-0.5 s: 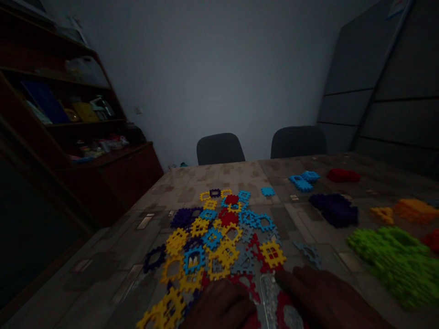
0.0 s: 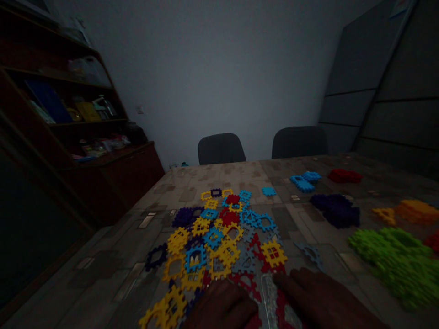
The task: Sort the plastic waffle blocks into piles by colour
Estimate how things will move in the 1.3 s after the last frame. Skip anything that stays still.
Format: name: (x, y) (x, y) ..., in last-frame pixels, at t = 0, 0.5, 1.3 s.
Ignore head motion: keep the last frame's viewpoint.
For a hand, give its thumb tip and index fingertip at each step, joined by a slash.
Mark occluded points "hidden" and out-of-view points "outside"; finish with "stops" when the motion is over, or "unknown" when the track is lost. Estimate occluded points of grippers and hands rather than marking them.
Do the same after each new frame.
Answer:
red waffle block with round hole: (288, 311) (292, 280) (294, 311)
right hand: (296, 323)/(273, 283) (297, 292)/(276, 255) (317, 314)/(280, 288)

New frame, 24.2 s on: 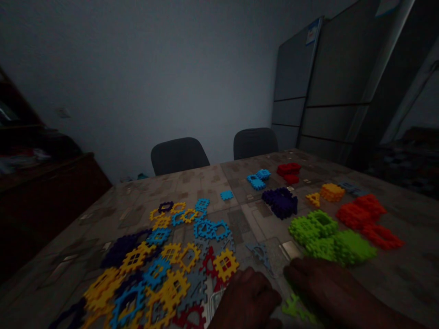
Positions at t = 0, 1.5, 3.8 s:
green triangular waffle block: hidden (311, 257) (323, 253)
left hand: outside/(273, 304) (270, 296)/(282, 277) unknown
right hand: (310, 281)/(294, 287) (308, 237)/(308, 242) (303, 288)/(306, 301)

